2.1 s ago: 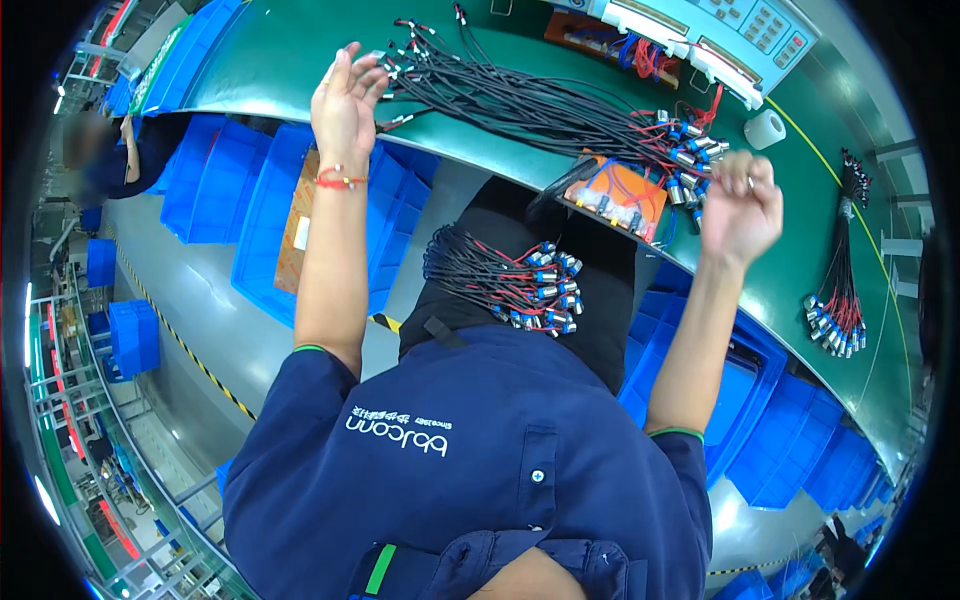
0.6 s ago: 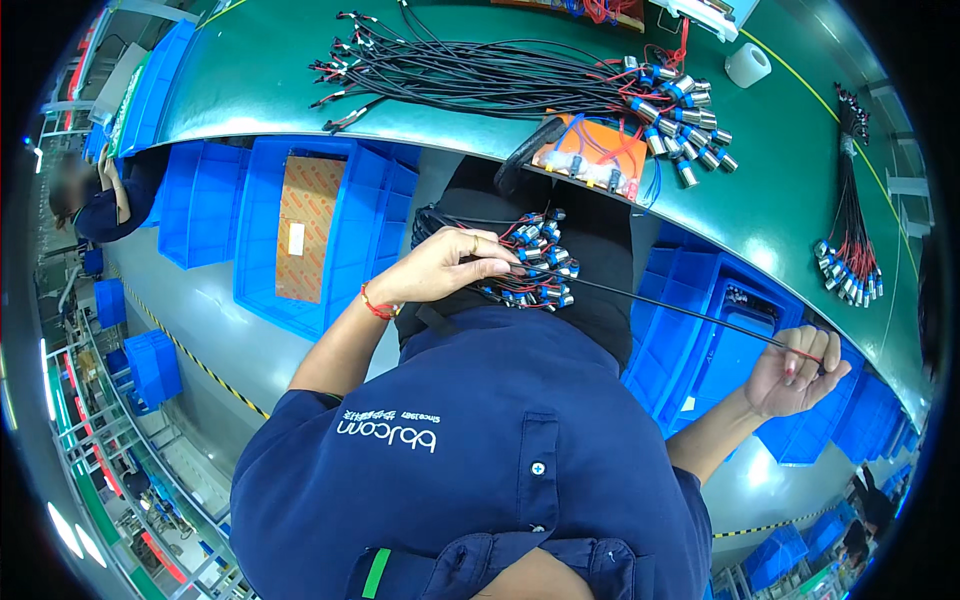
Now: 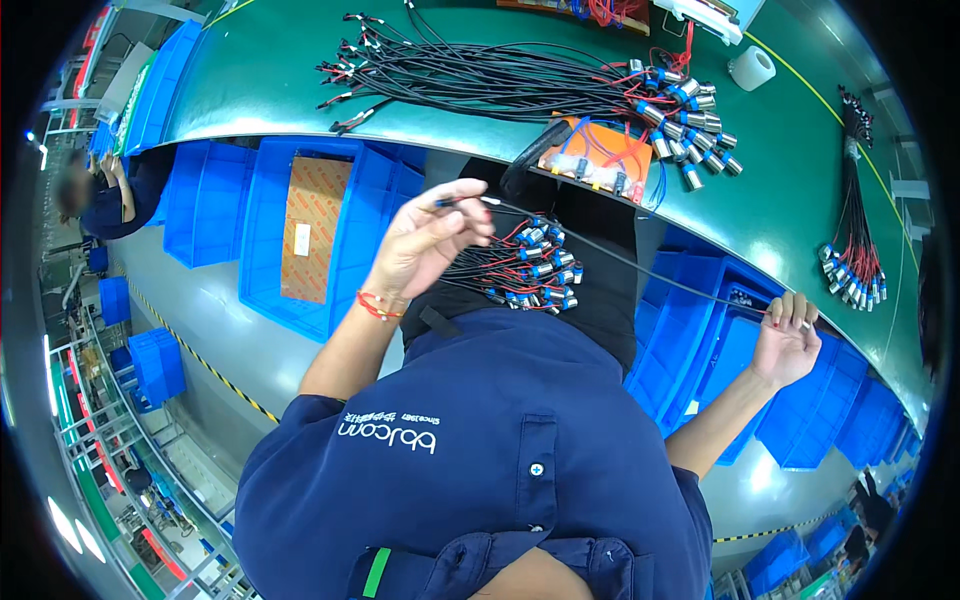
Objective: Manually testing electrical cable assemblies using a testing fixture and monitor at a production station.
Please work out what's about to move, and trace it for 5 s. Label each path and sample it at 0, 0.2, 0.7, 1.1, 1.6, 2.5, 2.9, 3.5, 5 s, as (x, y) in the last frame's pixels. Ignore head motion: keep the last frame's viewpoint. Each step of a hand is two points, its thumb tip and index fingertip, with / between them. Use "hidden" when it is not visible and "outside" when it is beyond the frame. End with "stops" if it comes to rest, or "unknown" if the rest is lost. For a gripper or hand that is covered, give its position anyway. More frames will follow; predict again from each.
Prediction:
black cable with metal connector: (622, 261) (666, 283) (661, 319) (658, 298) (660, 346) (678, 333) (633, 253) (508, 83) hidden
left hand: (455, 212)/(480, 187) (564, 226)/(583, 227) (630, 225)/(640, 230) (632, 221)/(639, 223) (637, 204)/(652, 229) (636, 210)/(650, 235) (466, 148)/(501, 167) (459, 192)/(460, 184) (577, 213)/(597, 205)
right hand: (816, 320)/(804, 329) (816, 354)/(811, 352) (805, 342)/(798, 339) (798, 332)/(792, 326) (803, 327)/(796, 333) (831, 343)/(831, 340) (834, 264)/(829, 263) (689, 80)/(676, 76) (824, 357)/(822, 348)

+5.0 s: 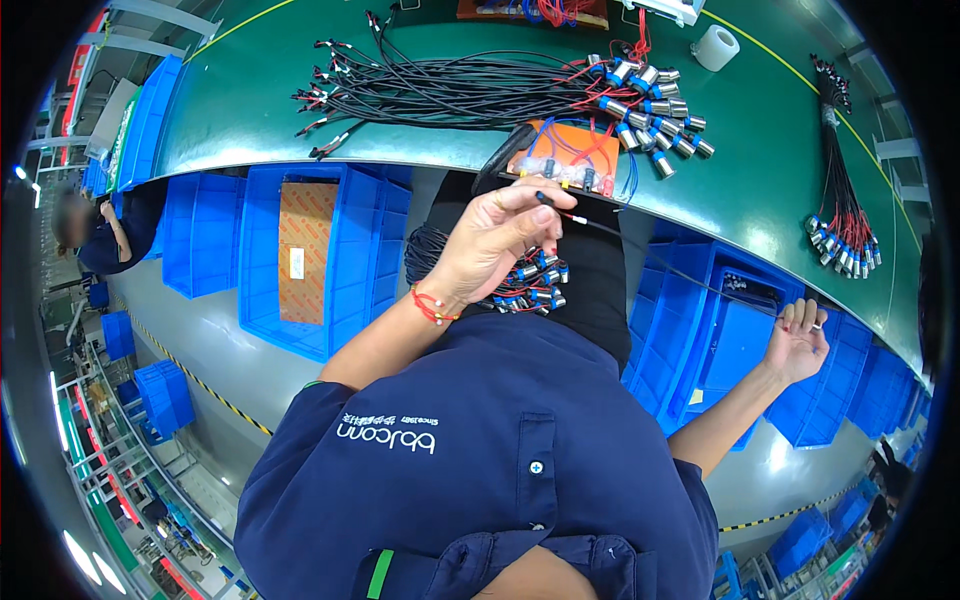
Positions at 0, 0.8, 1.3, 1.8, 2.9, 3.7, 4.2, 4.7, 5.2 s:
black cable with metal connector: (667, 265) (628, 276) (633, 275) (620, 294) (577, 199) (464, 99) hidden hidden hidden
left hand: (546, 213)/(566, 203) (607, 211)/(607, 212) (611, 217)/(611, 216) (614, 200)/(624, 219) (387, 106)/(422, 105) (487, 240)/(486, 233) (509, 261)/(502, 251) (519, 239)/(523, 232) (521, 254)/(525, 237)
right hand: (822, 330)/(819, 322) (767, 277)/(759, 275) (768, 277)/(760, 274) (769, 278)/(765, 284) (793, 225)/(797, 233) (643, 70)/(636, 63) (606, 106)/(595, 78) (538, 273)/(533, 246) (547, 253)/(548, 240)

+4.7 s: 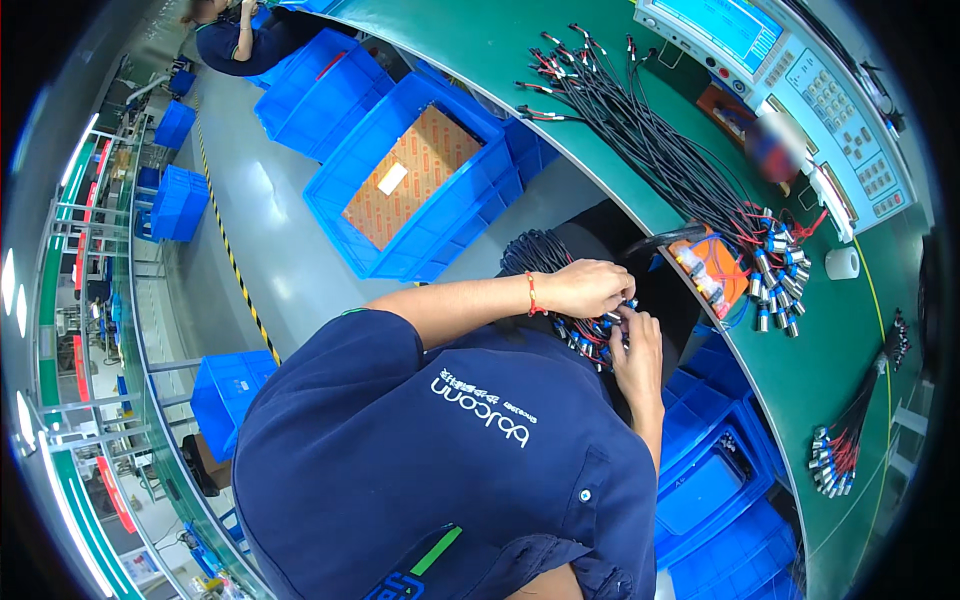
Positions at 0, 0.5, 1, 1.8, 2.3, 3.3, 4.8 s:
black cable with metal connector: hidden (550, 271) (681, 345) (688, 408) (691, 390) (715, 330) hidden
left hand: (619, 298)/(623, 295) (622, 312)/(628, 301) (638, 296)/(648, 306) (695, 326)/(692, 345) (710, 323)/(710, 337) (648, 207)/(654, 240) (622, 344)/(630, 343)
right hand: (613, 334)/(624, 311) (636, 325)/(643, 315) (811, 496)/(804, 493) (775, 500)/(771, 499) (778, 485)/(769, 489) (825, 428)/(817, 432) (698, 411)/(700, 402)

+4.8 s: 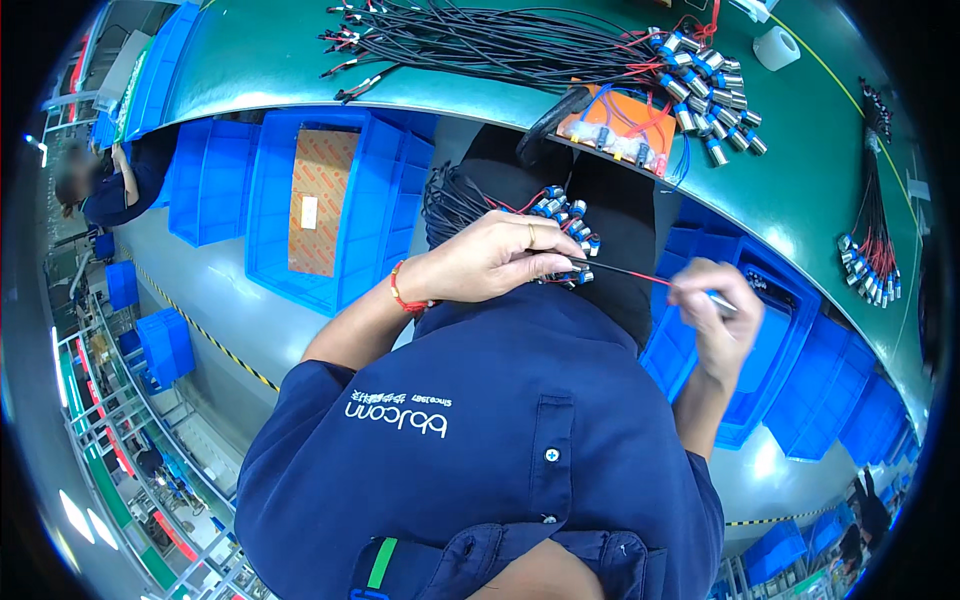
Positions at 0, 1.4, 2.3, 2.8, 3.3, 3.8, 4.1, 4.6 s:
black cable with metal connector: (533, 252) (673, 296) (666, 286) (636, 225) (500, 51) hidden hidden hidden
black cable with metal connector: hidden hidden hidden hidden hidden hidden (467, 211) (689, 254)
left hand: (561, 264)/(573, 256) (647, 197)/(654, 199) (658, 170)/(671, 200) (448, 107)/(491, 118) (352, 94)/(366, 81) (535, 236)/(532, 226) (559, 231)/(570, 219) (545, 211)/(563, 200)
right hand: (687, 295)/(685, 282) (808, 319)/(803, 315) (806, 304)/(801, 313) (830, 268)/(825, 272) (696, 30)/(686, 27) (661, 51)/(651, 33) (607, 246)/(608, 223) (846, 331)/(836, 327)

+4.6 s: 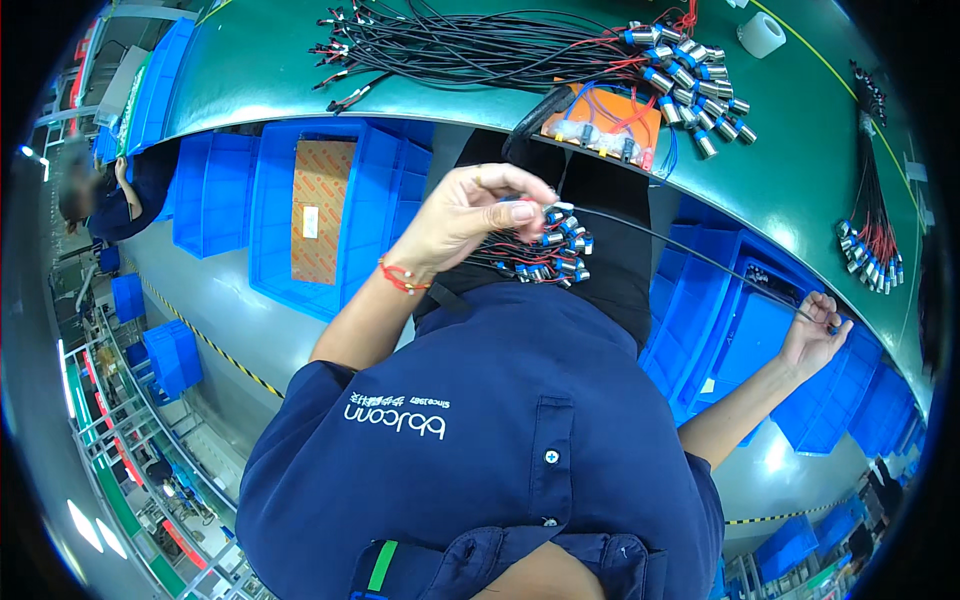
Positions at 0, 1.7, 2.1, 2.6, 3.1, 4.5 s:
black cable with metal connector: (682, 247) (658, 308) (637, 184) (482, 55) (489, 54) hidden
left hand: (531, 211)/(550, 199) (647, 169)/(658, 198) (449, 109)/(484, 116) (294, 86)/(317, 74) (506, 221)/(506, 213) (613, 198)/(630, 189)
right hand: (849, 319)/(839, 316) (805, 273)/(802, 276) (834, 224)/(826, 221) (684, 14)/outside (658, 12)/outside (819, 348)/(818, 336)

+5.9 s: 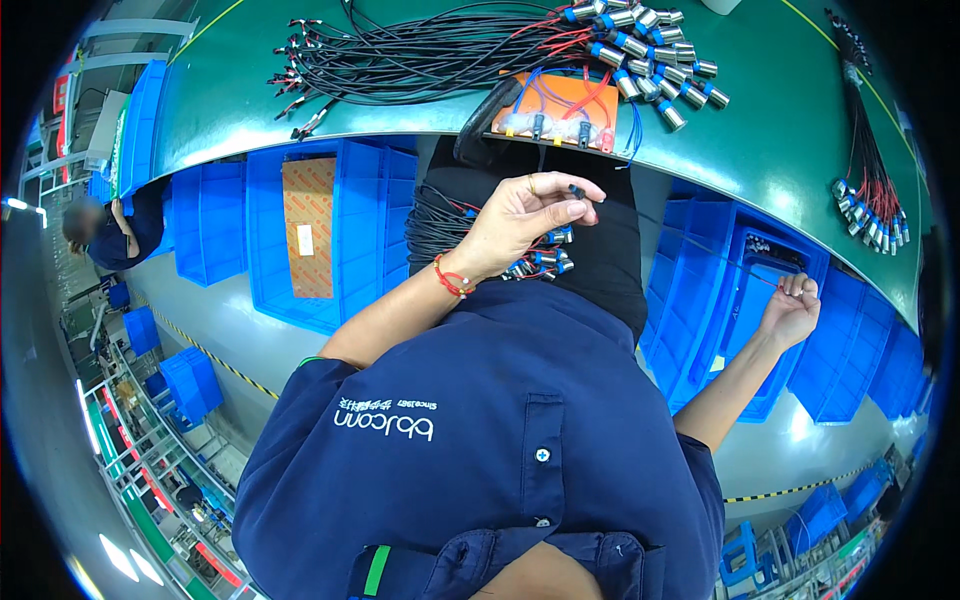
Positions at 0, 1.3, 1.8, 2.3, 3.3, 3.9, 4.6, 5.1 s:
black cable with metal connector: (682, 235) (643, 277) (646, 247) (659, 267) (439, 51) hidden hidden hidden
black cable with metal connector: hidden hidden hidden hidden hidden hidden (658, 221) (659, 303)
left hand: (585, 207)/(597, 198) (606, 176)/(616, 191) (609, 163)/(628, 171) (609, 151)/(628, 184) (357, 141)/(371, 130) (503, 213)/(502, 205) (463, 205)/(479, 194) (573, 173)/(596, 180)
right hand: (807, 292)/(804, 287) (798, 271)/(795, 261) (794, 267)/(793, 265) (812, 266)/(810, 269) outside (612, 45)/(603, 11) (873, 308)/(866, 295) (824, 305)/(821, 299)

